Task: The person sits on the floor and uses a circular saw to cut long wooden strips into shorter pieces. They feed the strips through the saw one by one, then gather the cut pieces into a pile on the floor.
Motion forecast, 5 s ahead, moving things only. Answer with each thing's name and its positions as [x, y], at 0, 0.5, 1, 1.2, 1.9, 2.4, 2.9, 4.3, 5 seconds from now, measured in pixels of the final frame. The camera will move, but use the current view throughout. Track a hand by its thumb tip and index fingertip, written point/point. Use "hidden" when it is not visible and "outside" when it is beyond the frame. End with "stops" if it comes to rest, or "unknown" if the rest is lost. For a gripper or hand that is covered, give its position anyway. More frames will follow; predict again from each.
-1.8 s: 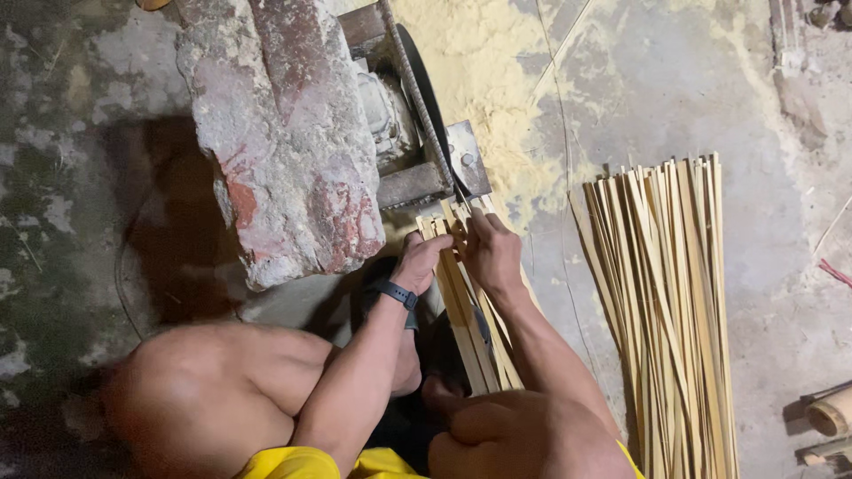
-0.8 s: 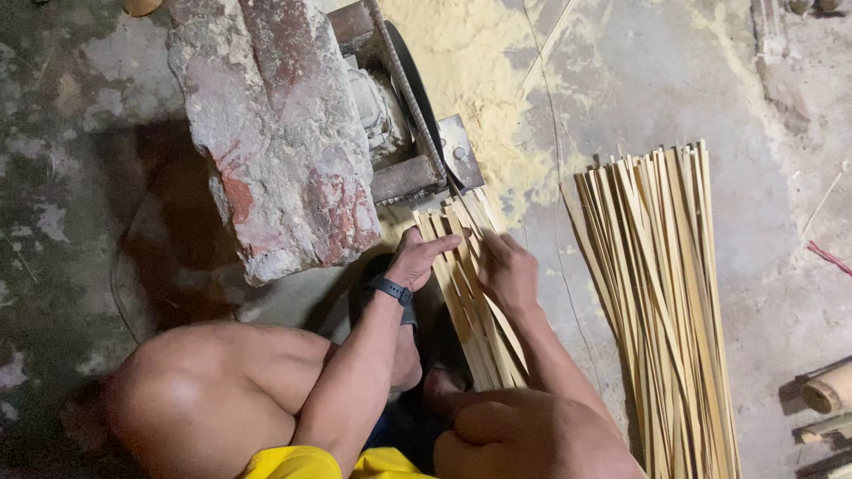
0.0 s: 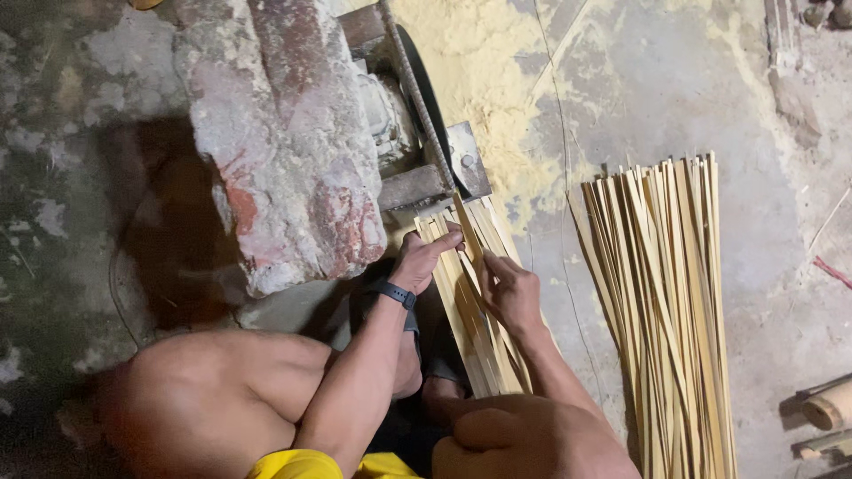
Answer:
right hand: [487, 264]/[484, 251] [487, 250]/[485, 235] [495, 255]/[487, 240] [489, 284]/[486, 267] [496, 290]/[509, 268] [469, 237]/[471, 216] [494, 271]/[485, 256] [473, 234]/[469, 238] [481, 276]/[479, 253]

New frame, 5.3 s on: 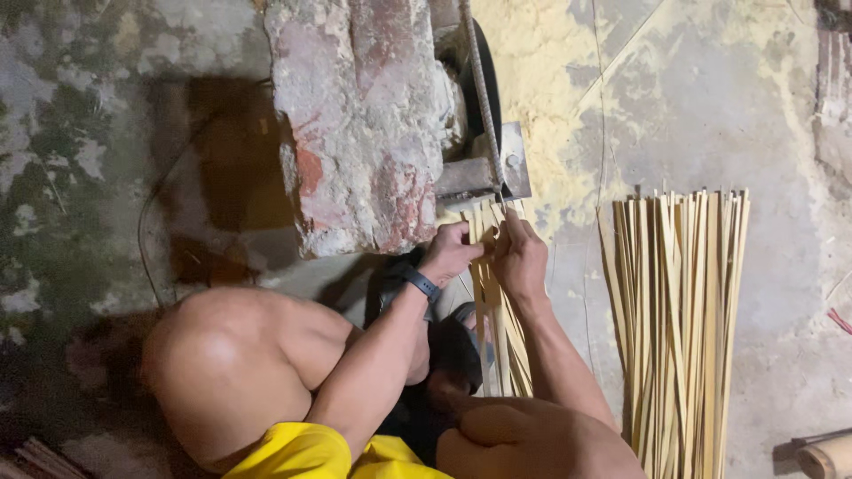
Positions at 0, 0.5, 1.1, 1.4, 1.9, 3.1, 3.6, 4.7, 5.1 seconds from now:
bundle of thin bamboo strips: [501, 339] [503, 349] [502, 338] [506, 346] [509, 343] [527, 367] [527, 367] [578, 453] [585, 459]
left hand: [486, 248]/[491, 236] [509, 248]/[503, 242] [483, 240]/[488, 234] [500, 245]/[498, 236] [488, 246]/[494, 235] [497, 241]/[502, 235] [488, 235]/[495, 229] [526, 362]/[557, 338] [509, 325]/[529, 324]
right hand: [497, 237]/[504, 212] [497, 289]/[503, 278] [502, 231]/[509, 208] [523, 285]/[533, 267] [509, 232]/[510, 222] [527, 296]/[536, 280] [510, 231]/[510, 219] [535, 434]/[574, 415] [551, 453]/[586, 435]

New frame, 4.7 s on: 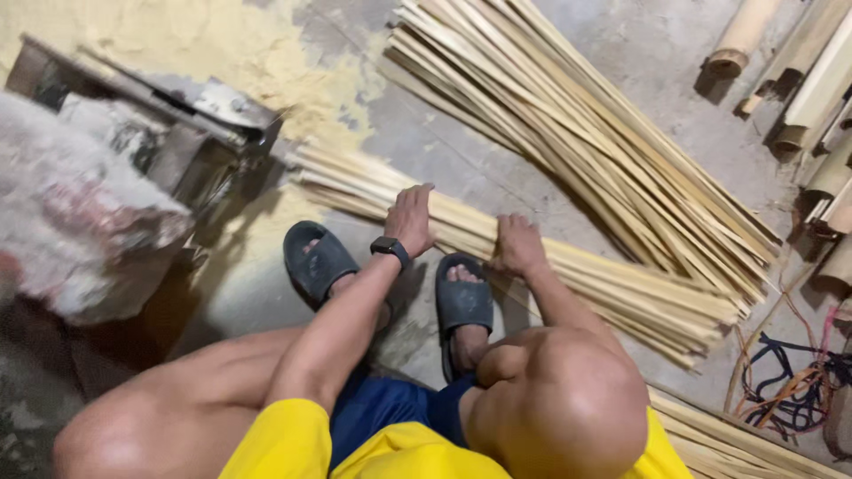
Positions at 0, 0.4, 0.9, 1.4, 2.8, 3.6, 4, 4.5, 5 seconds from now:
bundle of thin bamboo strips: [499, 245] [522, 243] [525, 250] [542, 244] outside hidden hidden hidden hidden
bundle of flat bamboo strips: hidden hidden hidden hidden hidden hidden [611, 102] [600, 102] [634, 91]
left hand: [427, 227]/[427, 188] [404, 216]/[420, 201] [420, 222]/[432, 208] [437, 202]/[448, 189] [552, 249]/[567, 203] [465, 192]/[473, 161] [446, 180]/[443, 160] [436, 188]/[434, 166] [429, 186]/[427, 158]
right hand: [489, 266]/[501, 224] [513, 266]/[524, 228] [520, 271]/[523, 251] [529, 270]/[535, 247] [740, 478]/outside [586, 155]/[618, 116] [586, 117]/[606, 75] [579, 120]/[582, 96] [612, 102]/[620, 74]

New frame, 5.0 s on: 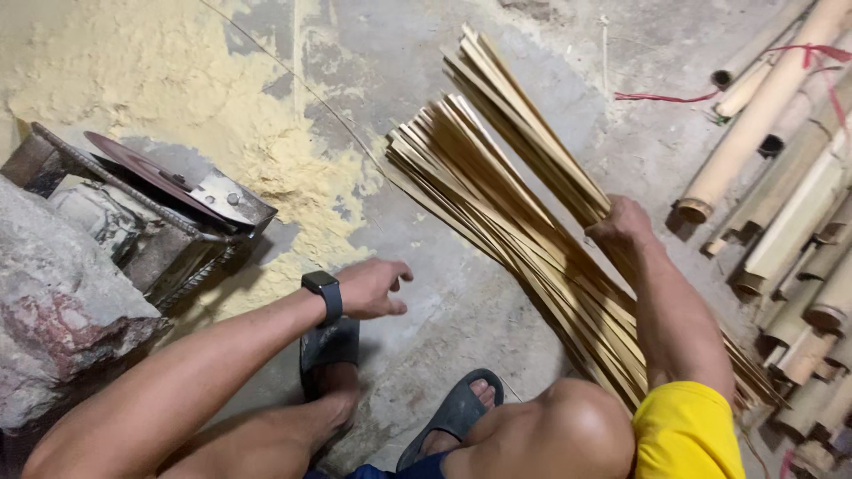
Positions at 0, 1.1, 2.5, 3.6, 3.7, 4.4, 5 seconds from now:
bundle of flat bamboo strips: [610, 226] [461, 310] [364, 391] [418, 374] [408, 351] [363, 344] [353, 346]
left hand: [403, 309]/[406, 277] [391, 233]/[389, 234] [305, 324]/[311, 304] [341, 286]/[346, 283] [325, 263]/[331, 261] [276, 262]/[278, 245] [266, 269]/[273, 264]
right hand: [589, 232]/[598, 208] [485, 333]/[491, 324] [605, 292]/[622, 256] [438, 417]/[437, 381] [417, 390]/[422, 354] [358, 350]/[371, 315] [315, 284]/[314, 276]

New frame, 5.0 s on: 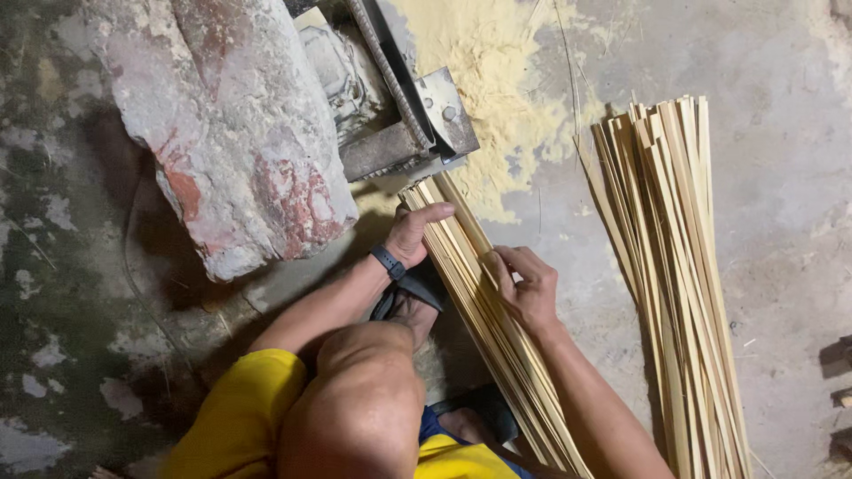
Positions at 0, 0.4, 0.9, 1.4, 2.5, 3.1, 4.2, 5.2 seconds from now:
bundle of flat bamboo strips: [495, 333] [486, 315] [478, 309] [486, 315] [481, 313] [476, 302] stops
left hand: [446, 210]/[449, 204] [433, 204]/[447, 195] [430, 202]/[440, 189] [439, 197]/[448, 194] stops
right hand: [495, 257]/[495, 247] [491, 238]/[489, 219] [467, 200]/[466, 179] [483, 245]/[495, 215] [497, 223]/[492, 210] [470, 195]/[466, 185] [485, 221]/[487, 202] [488, 241]/[492, 217]

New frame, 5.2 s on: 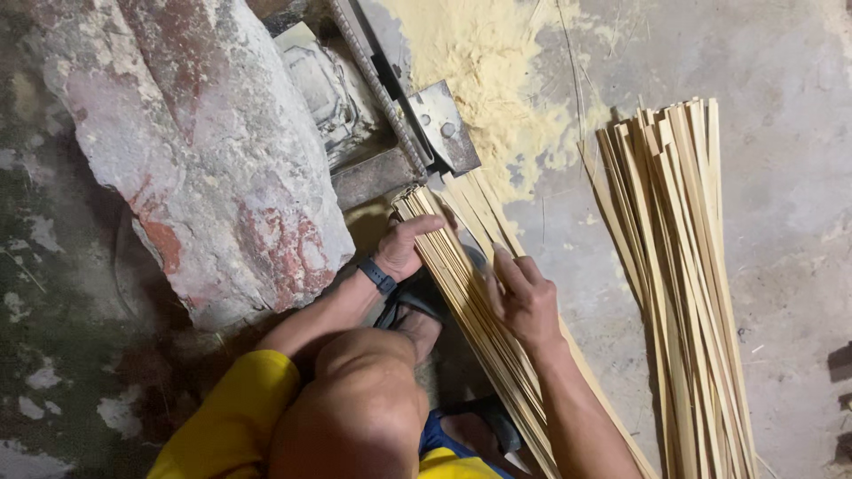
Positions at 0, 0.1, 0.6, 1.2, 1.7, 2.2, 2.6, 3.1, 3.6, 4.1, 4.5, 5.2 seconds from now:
right hand: [492, 268]/[496, 243] [491, 261]/[493, 239] [484, 235]/[477, 209] [476, 231]/[473, 207] [493, 268]/[496, 245] [466, 231]/[464, 194] [488, 264]/[492, 242] [476, 240]/[476, 210] [497, 258]/[501, 234] [471, 232]/[468, 198] [493, 261]/[496, 238] [486, 255]/[497, 225]

